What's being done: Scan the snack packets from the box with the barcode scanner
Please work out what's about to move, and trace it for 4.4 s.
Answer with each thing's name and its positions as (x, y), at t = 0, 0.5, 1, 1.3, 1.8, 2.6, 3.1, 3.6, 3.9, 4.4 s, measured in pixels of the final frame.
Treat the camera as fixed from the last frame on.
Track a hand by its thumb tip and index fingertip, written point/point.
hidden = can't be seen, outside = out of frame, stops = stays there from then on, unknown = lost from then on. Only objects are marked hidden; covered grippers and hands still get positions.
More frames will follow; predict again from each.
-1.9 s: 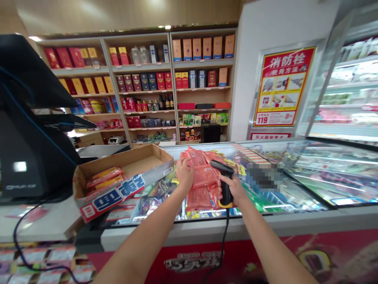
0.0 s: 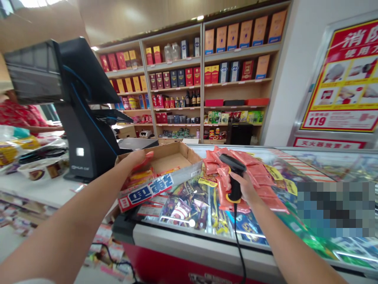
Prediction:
black and yellow barcode scanner: (234, 174) (236, 173) (233, 177) (233, 177) (241, 170) (276, 177) (229, 171) (233, 176) stops
red snack packet: (142, 162) (190, 145) (195, 156) (195, 157) (202, 159) (235, 160) hidden hidden hidden hidden
red snack packet: hidden (140, 177) (140, 177) (140, 177) (140, 177) (140, 177) (143, 176) (140, 176) (147, 162) (192, 157)
left hand: (154, 155)/(150, 157) (181, 138)/(190, 143) (197, 163)/(191, 156) (197, 164)/(191, 155) (204, 165)/(199, 156) (223, 160)/(222, 154) (155, 173)/(156, 167) (145, 179)/(142, 174) (150, 154)/(147, 155) (198, 160)/(203, 160)
right hand: (229, 173)/(230, 178) (231, 172)/(231, 175) (227, 176)/(228, 180) (227, 176)/(227, 179) (236, 168)/(237, 172) (267, 172)/(269, 178) (223, 170)/(224, 173) (227, 174)/(229, 180) (227, 173)/(227, 179) (229, 173)/(228, 175)

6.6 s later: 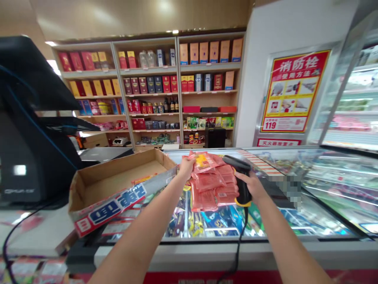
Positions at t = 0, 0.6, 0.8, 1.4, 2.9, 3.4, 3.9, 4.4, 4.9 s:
black and yellow barcode scanner: (240, 176) (234, 179) (216, 178) (198, 180) (196, 180) (205, 171) (198, 180) (196, 183) (195, 183)
red snack packet: (204, 162) (215, 169) (219, 172) (231, 180) stops
red snack packet: hidden hidden hidden hidden hidden (184, 169) (173, 162) stops
left hand: (198, 156)/(195, 161) (199, 166)/(202, 166) (166, 167)/(166, 165) unknown
right hand: (233, 173)/(236, 178) (227, 176)/(229, 181) (210, 175)/(212, 179) (192, 179)/(193, 180) (191, 184)/(191, 182) (200, 171)/(201, 170) (191, 184)/(194, 185) (189, 187)/(194, 190) (189, 186)/(192, 186)

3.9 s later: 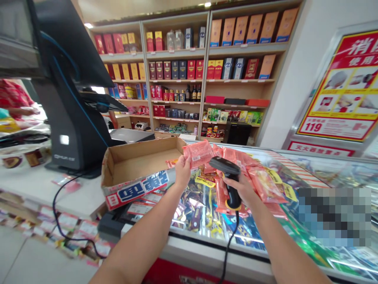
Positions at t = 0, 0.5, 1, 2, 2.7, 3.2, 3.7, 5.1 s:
black and yellow barcode scanner: (229, 178) (226, 181) (225, 180) (284, 179) (233, 172) (234, 177) (235, 176) (227, 184)
red snack packet: (172, 163) (172, 163) (172, 163) (172, 163) (172, 163) (180, 162) (183, 137) (201, 157)
right hand: (221, 181)/(223, 182) (218, 184)/(222, 188) (218, 183)/(221, 183) (274, 176)/(272, 177) (227, 172)/(228, 175) (227, 177)/(228, 181) (227, 177)/(229, 181) (221, 185)/(224, 188)

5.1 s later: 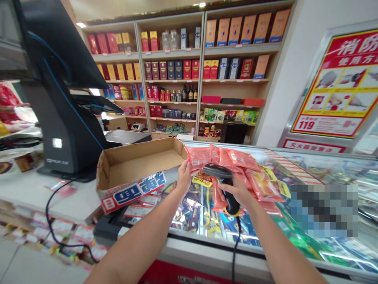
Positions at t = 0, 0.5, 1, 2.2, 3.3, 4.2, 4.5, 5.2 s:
black and yellow barcode scanner: (223, 184) (223, 184) (223, 184) (235, 184) (236, 169) (227, 181) (230, 178) (223, 185)
red snack packet: (198, 157) (198, 156) hidden (202, 193) (204, 189) (202, 179) (206, 175) (195, 158)
right hand: (217, 185)/(221, 188) (217, 187)/(221, 190) (217, 187)/(221, 192) (227, 185)/(226, 186) (227, 170)/(228, 175) (222, 182)/(220, 181) (224, 178)/(221, 173) (216, 188)/(218, 188)

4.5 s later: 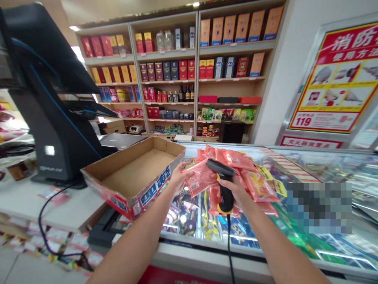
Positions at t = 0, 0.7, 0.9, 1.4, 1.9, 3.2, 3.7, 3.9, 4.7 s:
black and yellow barcode scanner: (224, 180) (217, 187) (216, 188) (219, 186) (206, 181) (250, 173) (232, 185) stops
red snack packet: (200, 177) (189, 161) (192, 161) (187, 159) hidden (132, 185) stops
red snack packet: hidden hidden hidden hidden hidden (226, 153) (204, 158) stops
left hand: (195, 172)/(191, 165) (185, 162)/(186, 161) (189, 163)/(189, 164) (184, 161)/(185, 160) unknown
right hand: (218, 180)/(216, 175) (210, 191)/(213, 190) (209, 192)/(212, 192) (211, 188)/(213, 190) (198, 187)/(200, 185) (244, 174)/(243, 174) (225, 189)/(227, 189) stops

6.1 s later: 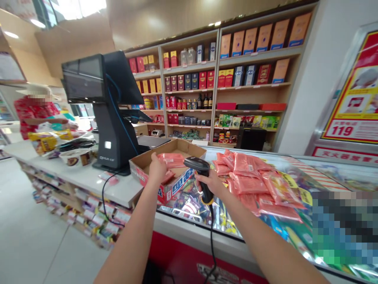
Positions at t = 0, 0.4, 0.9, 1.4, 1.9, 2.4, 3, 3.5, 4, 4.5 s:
black and yellow barcode scanner: (201, 174) (220, 173) (260, 172) (249, 182) (244, 186) (243, 185) (209, 174) (220, 175) (259, 170) (257, 169)
red snack packet: (172, 159) (165, 175) (165, 175) (165, 175) (165, 175) (165, 175) hidden hidden hidden hidden
red snack packet: hidden hidden (229, 161) (217, 165) (217, 166) (218, 164) (177, 158) (166, 174) stops
left hand: (165, 161)/(160, 155) (194, 162)/(196, 158) (238, 169)/(234, 172) (205, 159)/(205, 161) (206, 159)/(206, 160) (206, 159)/(206, 160) (165, 154)/(165, 152) (190, 160)/(192, 159) (227, 157)/(222, 156) (233, 163)/(227, 162)
right hand: (195, 176)/(197, 178) (214, 172)/(215, 175) (253, 172)/(254, 178) (245, 184)/(245, 185) (238, 189)/(241, 190) (237, 187)/(239, 191) (203, 176)/(206, 177) (214, 175)/(215, 177) (251, 167)/(254, 174) (249, 168)/(250, 171)

